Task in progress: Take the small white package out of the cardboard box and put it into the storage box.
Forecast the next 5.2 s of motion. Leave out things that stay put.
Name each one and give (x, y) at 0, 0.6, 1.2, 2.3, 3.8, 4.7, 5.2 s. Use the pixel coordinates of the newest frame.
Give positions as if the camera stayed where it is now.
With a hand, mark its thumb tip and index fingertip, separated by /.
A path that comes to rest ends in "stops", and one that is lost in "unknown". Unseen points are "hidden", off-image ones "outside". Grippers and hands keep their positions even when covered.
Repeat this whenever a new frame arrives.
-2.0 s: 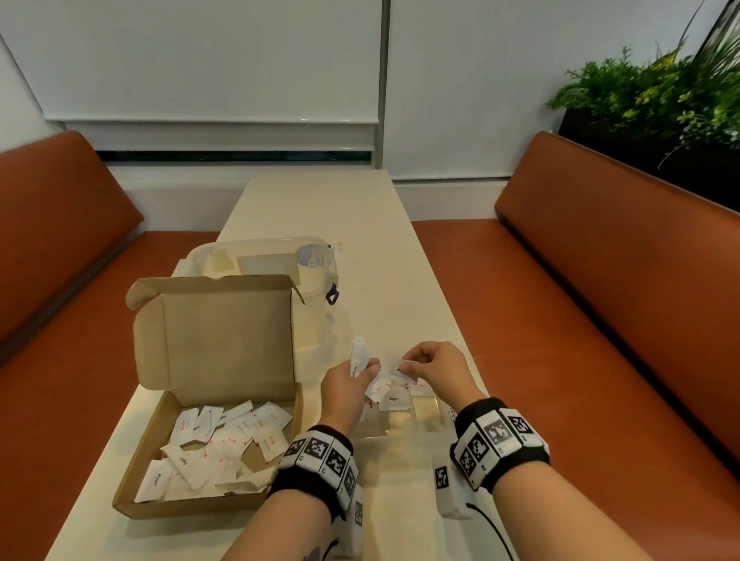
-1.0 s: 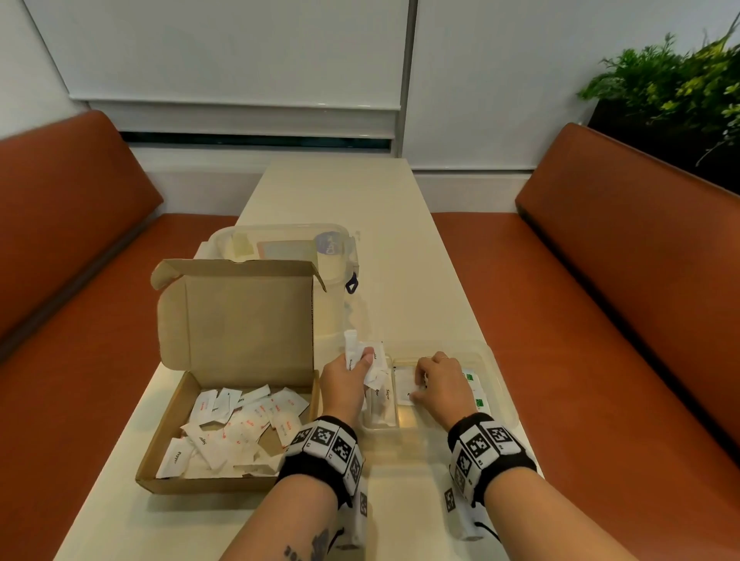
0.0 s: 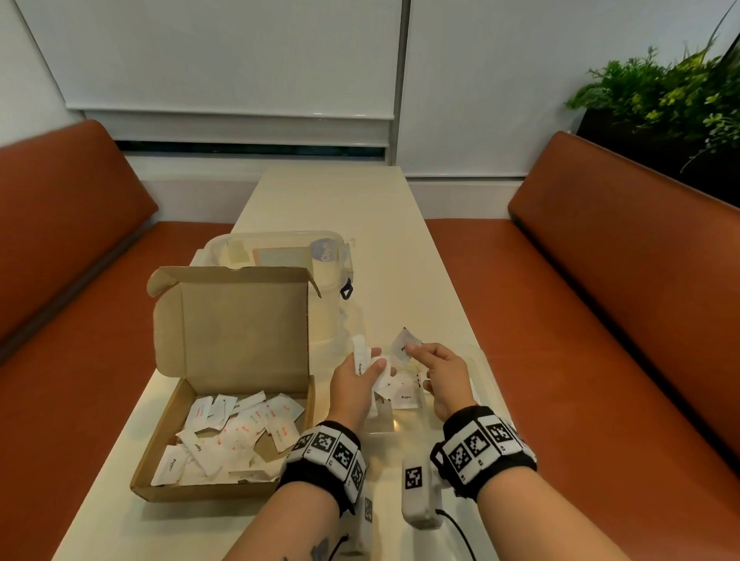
small white packet: (404, 345) (397, 370) (400, 392) hidden hidden hidden hidden
small white packet: hidden hidden hidden (382, 369) (401, 391) (402, 387) hidden
left hand: (382, 360)/(381, 350) (381, 362)/(383, 359) (362, 358)/(364, 351) (377, 363)/(373, 343) (364, 365)/(367, 358) (367, 367)/(369, 360) (371, 362)/(367, 345)
right hand: (406, 347)/(416, 356) (404, 363)/(400, 360) (402, 397)/(405, 392) (388, 359)/(389, 365) (408, 396)/(409, 396) (416, 397)/(415, 391) (392, 378)/(394, 377)

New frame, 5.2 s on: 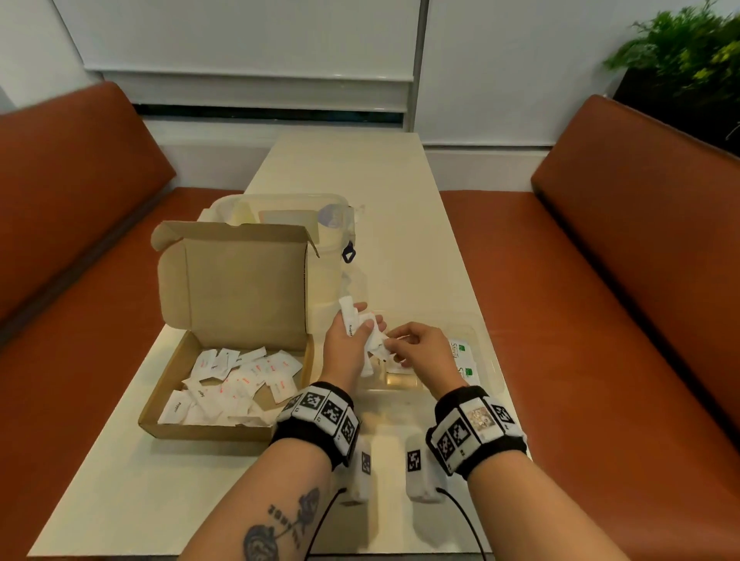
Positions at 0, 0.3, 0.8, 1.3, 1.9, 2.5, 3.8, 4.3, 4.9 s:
first bunch of white packets: (362, 331) (359, 330) (374, 330) (355, 327) (353, 331) (361, 335) (377, 328) (382, 330) (387, 326)
small white packet: (378, 342) (400, 335) (399, 322) (402, 357) (397, 353) hidden hidden hidden hidden
small white packet: hidden hidden hidden hidden hidden (371, 336) (395, 326) (416, 322) (407, 334)
left hand: (367, 323)/(364, 307) (362, 325)/(366, 312) (388, 330)/(386, 321) (367, 325)/(367, 317) (361, 326)/(363, 319) (365, 328)/(362, 305) (385, 321)/(386, 308) (390, 322)/(396, 322) (396, 326)/(400, 326)
right hand: (387, 339)/(389, 339) (412, 337)/(414, 337) (405, 332)/(410, 328) (407, 359)/(411, 356) (411, 357)/(408, 347) (384, 321)/(383, 322) (403, 322)/(402, 324) (412, 327)/(420, 310) (416, 327)/(412, 324)

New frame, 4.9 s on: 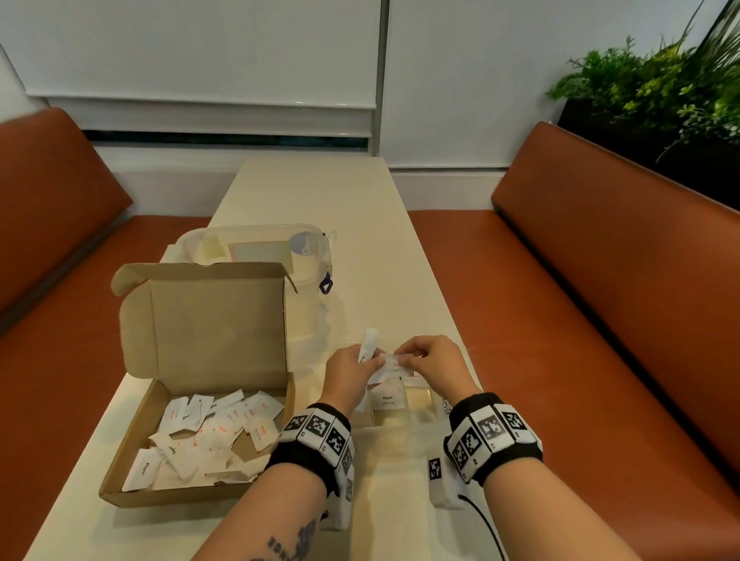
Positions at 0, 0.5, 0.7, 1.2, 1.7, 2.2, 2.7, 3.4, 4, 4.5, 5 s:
first bunch of white packets: (370, 359) (359, 362) (359, 363) (359, 362) (357, 360) (357, 348) (359, 347) (353, 359) (353, 356) (354, 368) hidden
small white packet: (391, 365) (409, 373) (410, 373) (410, 374) hidden hidden hidden hidden hidden hidden hidden
small white packet: hidden hidden hidden hidden (370, 362) (392, 339) (390, 357) (412, 377) stops
left hand: (380, 357)/(383, 357) (361, 359)/(363, 348) (361, 359)/(363, 348) (360, 362)/(369, 346) (361, 357)/(362, 332) (371, 344)/(372, 340) (381, 353)/(380, 352) (357, 344)/(368, 349) (358, 344)/(368, 348) (349, 351)/(362, 345) (328, 345)/(340, 340)
right hand: (400, 357)/(395, 354) (418, 370)/(415, 371) (423, 366)/(417, 371) (421, 371)/(421, 368) (375, 357)/(380, 354) (389, 351)/(397, 357) (392, 357)/(400, 350) (420, 369)/(425, 369) (417, 371)/(419, 366) (389, 352)/(397, 361) (376, 340)/(372, 337)

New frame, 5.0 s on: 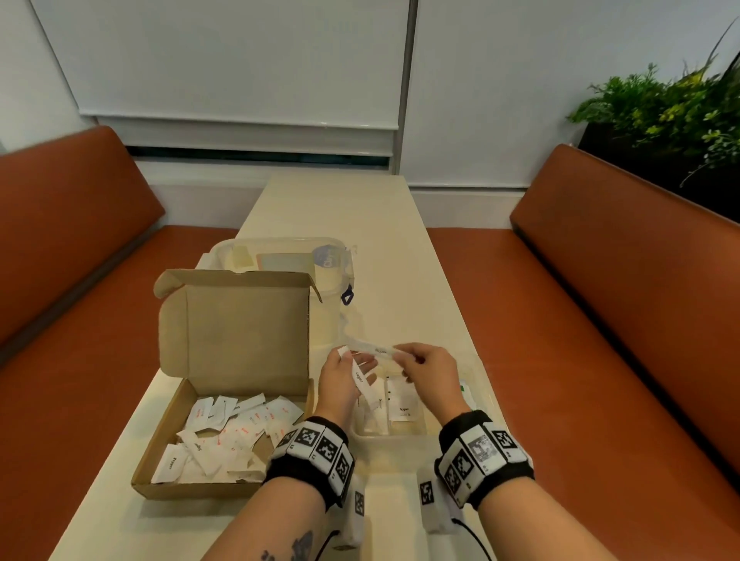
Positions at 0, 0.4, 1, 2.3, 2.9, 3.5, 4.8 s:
white stick packet: (369, 347) (384, 349) (368, 366) hidden hidden hidden hidden
white stick packet: (362, 381) (353, 365) (339, 366) (349, 382) (372, 364) (364, 349) (368, 399)
left hand: (349, 354)/(360, 350) (370, 351)/(371, 352) (351, 356)/(358, 362) (333, 347)/(346, 337) (349, 359)/(356, 343) (357, 347)/(360, 346) (348, 377)/(348, 367)
right hand: (395, 351)/(392, 348) (399, 339)/(403, 341) (384, 373)/(385, 374) (369, 365)/(361, 378) (379, 345)/(385, 349) (385, 346)/(389, 343) (366, 413)/(369, 388)

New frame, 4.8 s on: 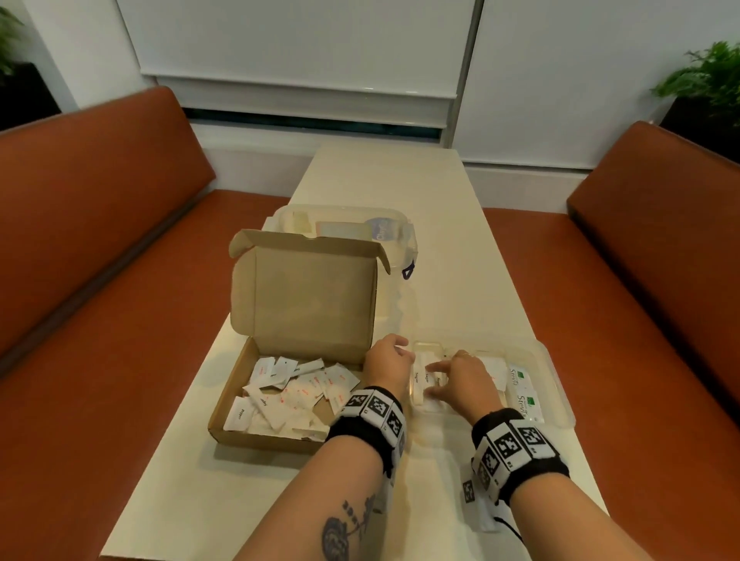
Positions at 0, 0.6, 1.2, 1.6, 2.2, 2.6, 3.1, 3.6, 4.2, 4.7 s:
second bunch of white packets: hidden hidden hidden hidden (290, 361) (311, 359) (308, 346) (298, 362) (295, 360) (266, 344)
long white stick packet: hidden hidden hidden hidden (292, 344) (307, 342) (307, 330) (307, 343) (308, 339) (321, 370)
left hand: (407, 351)/(406, 341) (314, 331)/(317, 337) (225, 370)/(229, 371) (218, 367)/(226, 369) (262, 342)/(254, 345) (303, 344)/(299, 336) (303, 340)/(302, 322) (290, 352)/(290, 335) (301, 360)/(292, 338) (267, 343)/(250, 325)
right hand: (422, 388)/(426, 364) (317, 369)/(323, 371) (264, 428)/(302, 376) (264, 431)/(275, 394) (294, 375)/(305, 351) (307, 368)/(317, 343) (309, 353)/(321, 332) (311, 356)/(316, 346) (315, 345)/(315, 330) (328, 375)/(324, 374)

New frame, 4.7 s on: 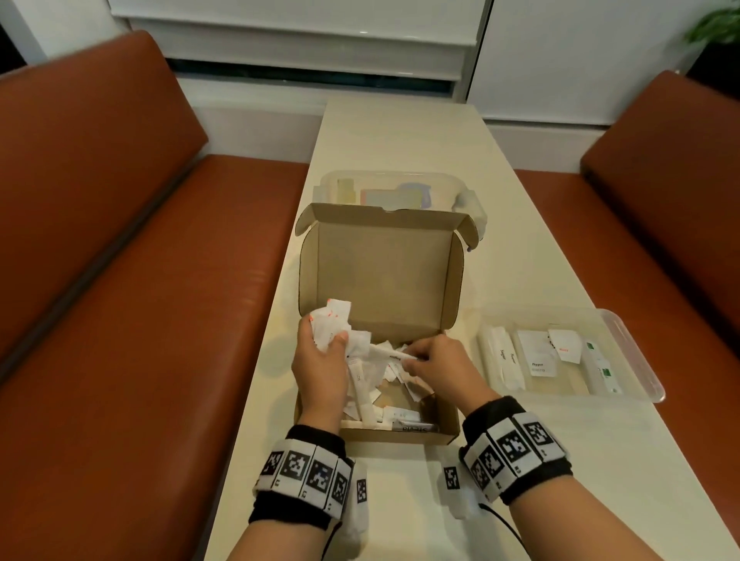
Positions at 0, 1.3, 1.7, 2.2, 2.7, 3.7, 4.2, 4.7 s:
second bunch of white packets: (336, 329) (454, 322) (476, 325) (541, 329) (514, 328) (503, 335) (522, 334) (496, 332)
small white packet with orange print: hidden (511, 331) (549, 334) (587, 328) (575, 323) (561, 345) (575, 347) (592, 349)
left hand: (339, 328)/(316, 309) (465, 321)/(446, 299) (490, 327)/(475, 307) (560, 327)/(538, 308) (530, 324)/(508, 307) (517, 331)/(497, 314) (536, 335)/(519, 315) (506, 330)/(488, 312)
right hand: (404, 358)/(397, 356) (512, 318)/(513, 322) (540, 332)/(542, 321) (560, 322)/(567, 313) (574, 317)/(572, 321) (571, 351)/(562, 352) (553, 308)/(540, 317) (568, 301)/(564, 294)

